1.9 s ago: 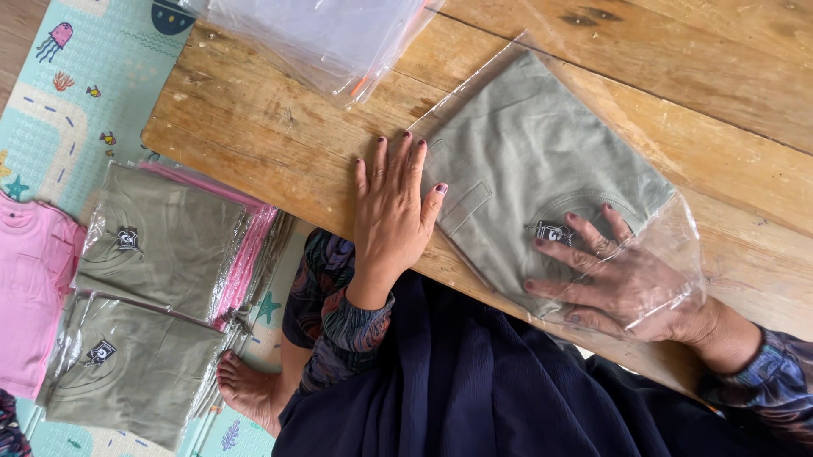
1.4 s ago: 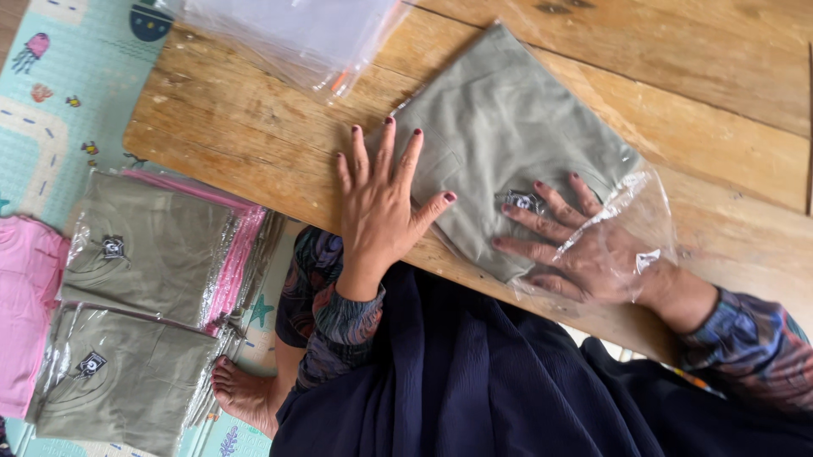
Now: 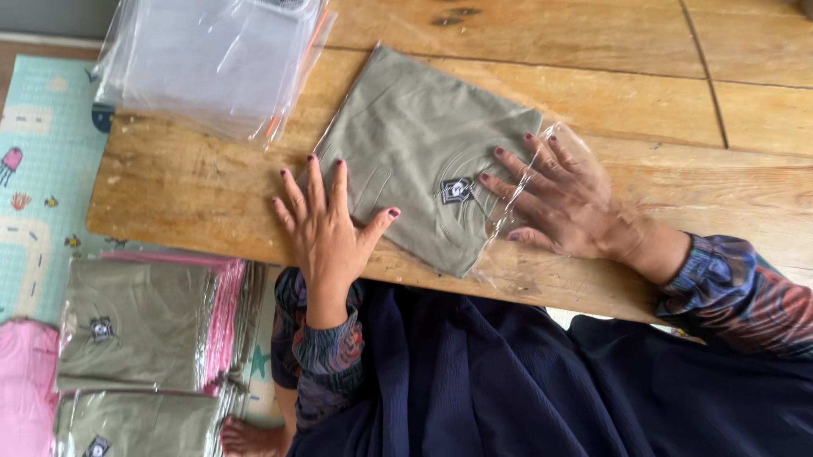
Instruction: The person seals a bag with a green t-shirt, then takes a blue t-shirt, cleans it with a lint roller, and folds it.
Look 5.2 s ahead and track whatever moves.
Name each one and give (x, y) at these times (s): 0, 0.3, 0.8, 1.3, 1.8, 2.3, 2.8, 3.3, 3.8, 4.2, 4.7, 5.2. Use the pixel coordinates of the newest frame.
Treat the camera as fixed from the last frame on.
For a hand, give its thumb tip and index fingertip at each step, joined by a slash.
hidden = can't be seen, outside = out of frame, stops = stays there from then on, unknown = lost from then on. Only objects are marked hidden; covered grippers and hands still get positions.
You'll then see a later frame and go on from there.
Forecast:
green t-shirt in clear plastic bag: (426, 159) (422, 161) (417, 165) (426, 241) (434, 150) (430, 153) (418, 153) (420, 154) (415, 156) (418, 162) (417, 155) (426, 146)
left hand: (396, 216)/(340, 164) (408, 269)/(370, 180) (420, 254)/(415, 230) (357, 236)/(364, 218) outside (422, 194)/(375, 135) (485, 216)/(441, 152) (491, 237)/(451, 162) (452, 213)/(398, 151) (429, 215)/(372, 152) (547, 254)/(543, 261) (535, 250)/(530, 265)
right hand: (509, 243)/(484, 182) (519, 317)/(484, 258) (515, 277)/(505, 268) (602, 320)/(689, 244) (617, 142)/(662, 46) (613, 186)/(597, 146) (584, 129)/(603, 70) (616, 107)/(631, 49) (537, 147)/(516, 87) (514, 90)/(495, 42) (580, 87)/(578, 69) (577, 197)/(566, 187)

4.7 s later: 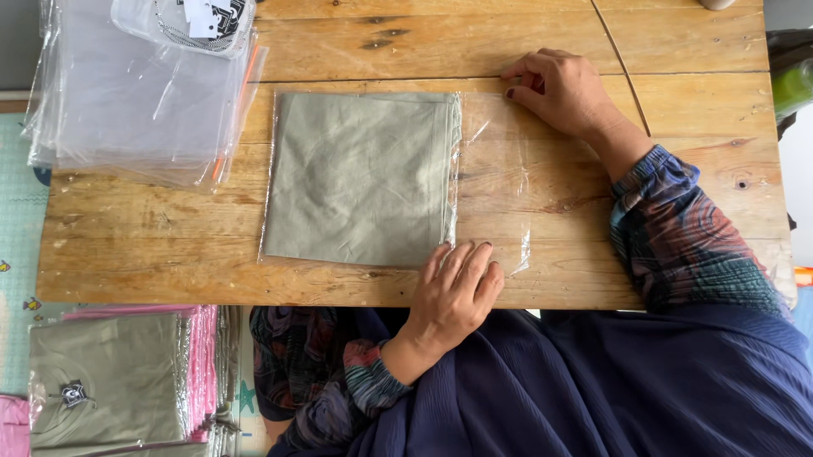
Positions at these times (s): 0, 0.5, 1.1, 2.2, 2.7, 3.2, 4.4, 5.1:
green t-shirt in clear plastic bag: (363, 179) (365, 173) (366, 174) (374, 197) (381, 211) (388, 207) (385, 194) (368, 195)
left hand: (495, 261)/(492, 268) (484, 258)/(481, 274) (492, 266)/(486, 268) (440, 304)/(444, 305) (423, 329)/(423, 327) (409, 321)/(412, 326) (479, 296)/(477, 231) (481, 296)/(474, 230)
right hand: (512, 93)/(507, 76) (516, 203)/(505, 194) (520, 266)/(515, 258) (554, 167)/(542, 120) (514, 163)/(505, 166) (497, 157)/(505, 157) (479, 146)/(493, 142) (458, 205)/(432, 169)

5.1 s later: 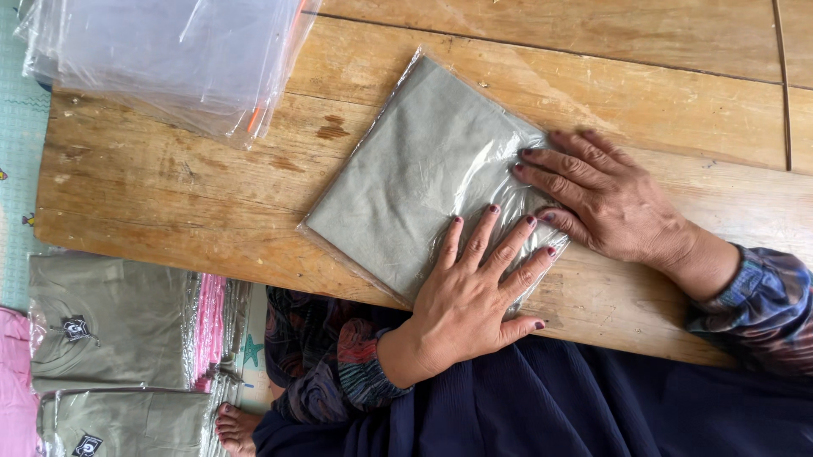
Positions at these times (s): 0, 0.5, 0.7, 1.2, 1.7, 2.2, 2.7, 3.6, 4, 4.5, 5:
green t-shirt in clear plastic bag: (432, 184) (439, 227) (438, 259) (445, 315) (597, 420) (518, 182) (521, 166) (523, 185) (508, 179) (515, 205) (522, 196)
left hand: (543, 324)/(553, 250) (495, 364)/(459, 270) (473, 329)/(469, 296) (456, 322)/(468, 313) (327, 393)/(282, 321) (432, 125)/(386, 46) (500, 125)/(473, 50) (486, 124)/(451, 45) (491, 220)/(453, 152) (507, 260)/(466, 184) (492, 119)/(465, 54)
right hand: (541, 218)/(518, 169) (544, 217)/(523, 156) (541, 254)/(525, 174) (564, 301)/(545, 230) outside (558, 71)/(575, 7) (510, 124)/(513, 52) (538, 109)/(526, 39) (502, 196)/(505, 126) (512, 252)/(514, 177) (512, 107)/(512, 36)

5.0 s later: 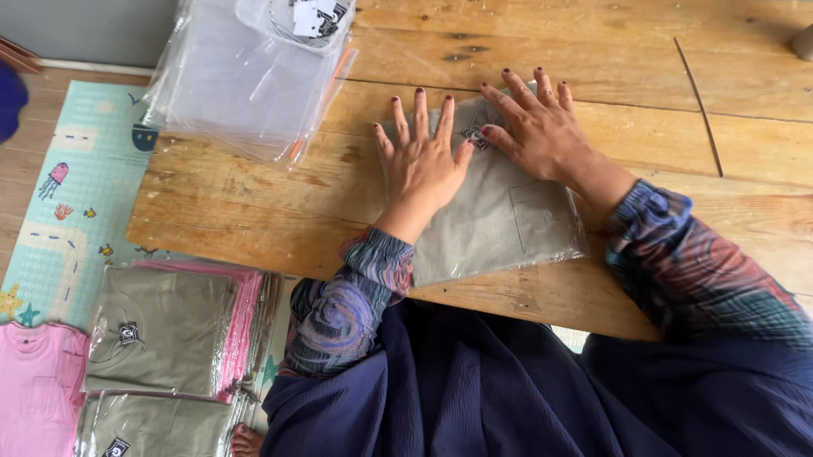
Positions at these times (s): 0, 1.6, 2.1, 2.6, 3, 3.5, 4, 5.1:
green t-shirt in clear plastic bag: (489, 190) outside outside (791, 233) (735, 191) (179, 341) stops
left hand: (469, 140)/(447, 96) (811, 409)/(809, 398) outside (694, 210)/(726, 163) (661, 281)/(694, 230) (671, 405)/(692, 381) (696, 414)/(713, 397) (658, 299)/(655, 302)
right hand: (483, 130)/(482, 83) outside outside (807, 330)/outside (752, 304)/(798, 269) (706, 424)/(699, 402) outside (692, 318)/(747, 301)

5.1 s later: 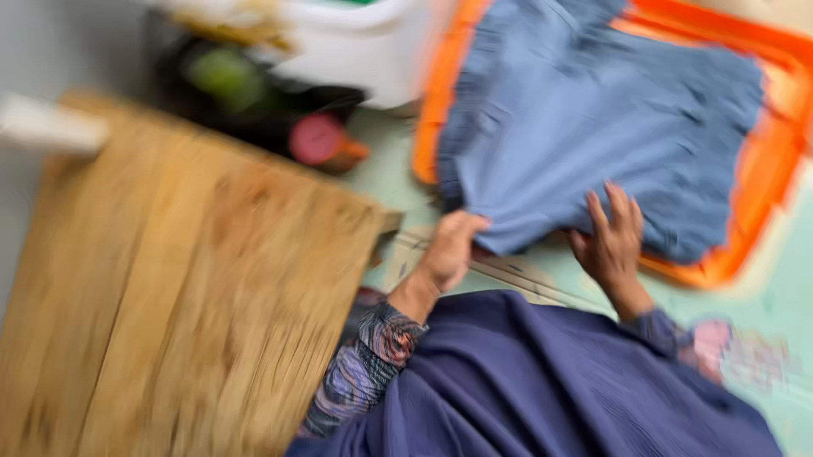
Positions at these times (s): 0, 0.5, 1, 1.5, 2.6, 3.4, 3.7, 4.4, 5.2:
blue t-shirt: (578, 133) (395, 196) (122, 89) (326, 152) (356, 136) (368, 140) (370, 141) (363, 137) (361, 150)
lint roller: (53, 127) (53, 127) (53, 127) (53, 127) (53, 127) (53, 127) outside (358, 148) (322, 100)
left hand: (488, 219)/(489, 223) (184, 144)/(189, 118) outside (251, 263)/(247, 265) (329, 158)/(311, 123) (332, 163)/(311, 123) (334, 161)/(315, 124) (319, 199)/(287, 158) (319, 238)/(280, 203)

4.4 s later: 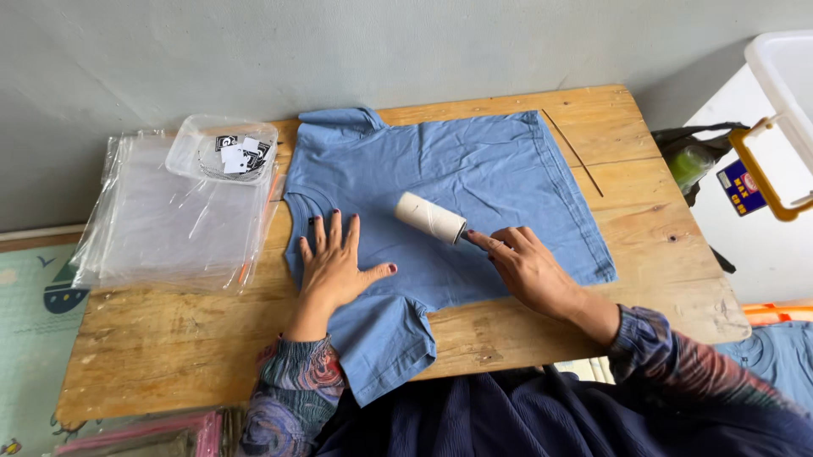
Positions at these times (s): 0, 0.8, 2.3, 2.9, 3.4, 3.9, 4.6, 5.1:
lint roller: (431, 218) (426, 154) (330, 138) (321, 182) (353, 288) (345, 264) (466, 219) (494, 256)
left hand: (393, 267)/(354, 218) (394, 310)/(347, 266) (395, 311)/(351, 267) (313, 297)/(269, 274) (242, 329)/(233, 294) (263, 355)/(234, 297) (397, 300)/(362, 253) (417, 317)/(378, 269)
right hand: (492, 253)/(473, 234) (477, 195)/(455, 178) (379, 156)/(354, 148) (376, 192)/(348, 189) (414, 286)/(379, 290) (414, 268)/(382, 265) (528, 259)/(506, 242) (566, 308)/(541, 284)

